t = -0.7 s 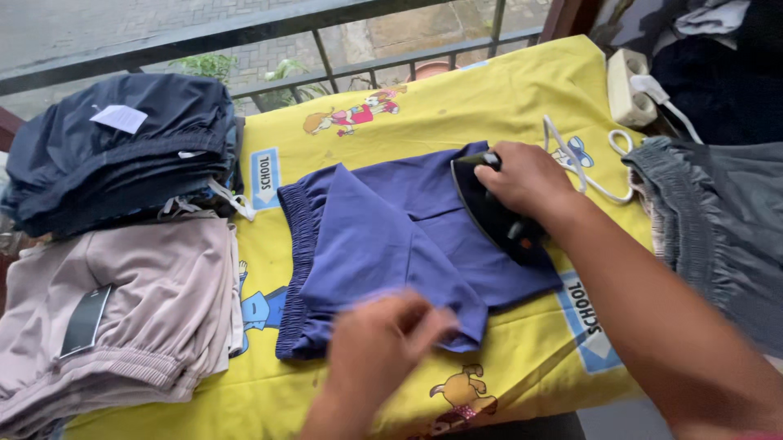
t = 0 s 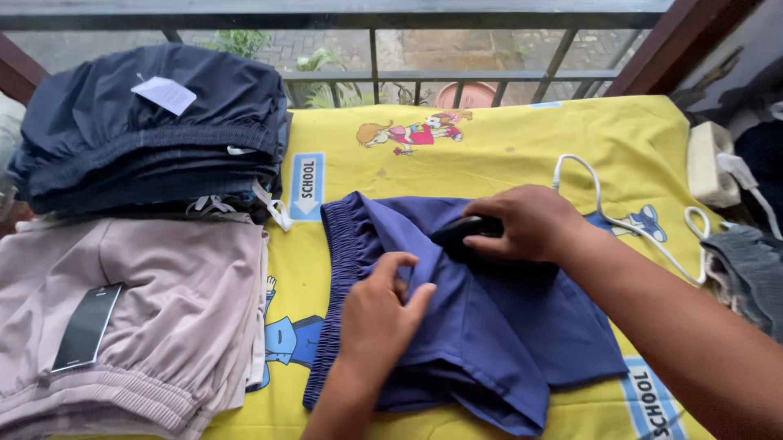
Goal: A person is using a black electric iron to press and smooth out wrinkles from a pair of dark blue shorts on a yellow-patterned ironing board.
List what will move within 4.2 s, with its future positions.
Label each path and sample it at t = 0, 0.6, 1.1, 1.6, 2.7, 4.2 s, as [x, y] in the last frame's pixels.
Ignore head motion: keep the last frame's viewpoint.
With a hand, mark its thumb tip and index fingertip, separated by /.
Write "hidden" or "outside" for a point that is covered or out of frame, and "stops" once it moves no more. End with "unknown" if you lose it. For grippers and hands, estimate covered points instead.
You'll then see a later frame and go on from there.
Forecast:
black electric iron: [492, 244] [450, 227] [493, 219] [536, 268] [688, 232] [688, 232]
dark blue shorts: [459, 312] [445, 308] [458, 312] [457, 309] [455, 302] [463, 294]
left hand: [432, 289]/[416, 267] [419, 280]/[403, 254] [371, 277]/[366, 239] [384, 283]/[372, 237] [384, 274]/[376, 255] [427, 301]/[393, 241]
right hand: [470, 243]/[467, 216] [414, 218]/[417, 193] [463, 201]/[471, 186] [508, 229]/[524, 219] [455, 335]/[483, 280] [559, 183]/[555, 170]

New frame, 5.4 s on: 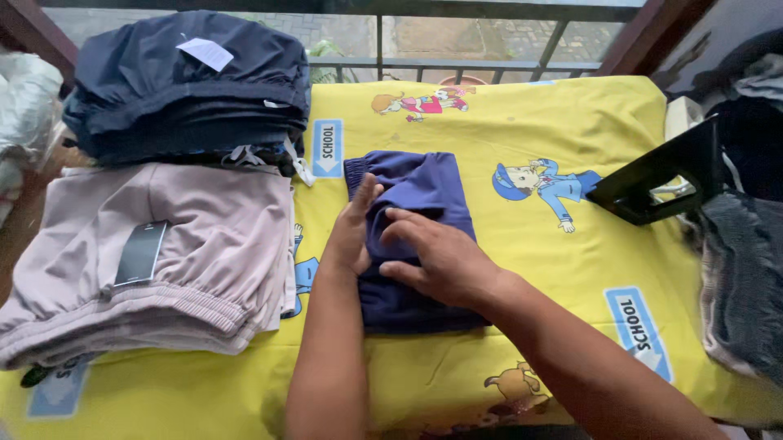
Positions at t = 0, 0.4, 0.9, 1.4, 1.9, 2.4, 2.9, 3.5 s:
black electric iron: [661, 177] [661, 177] [661, 177] [661, 177] [659, 170] [420, 221] [408, 173] [464, 254]
left hand: [366, 176]/[378, 187] [412, 233]/[370, 174] [379, 210]/[342, 154] [407, 267]/[390, 197] [462, 297]/[415, 229] [438, 305]/[371, 246] [437, 301]/[368, 248] [391, 275]/[352, 241]
right hand: [382, 266]/[385, 239] [438, 207]/[423, 173] [391, 187]/[396, 149] [476, 184]/[502, 147] [666, 165]/[716, 160] [396, 214]/[395, 188] [384, 152]/[395, 133] [441, 222]/[456, 210]

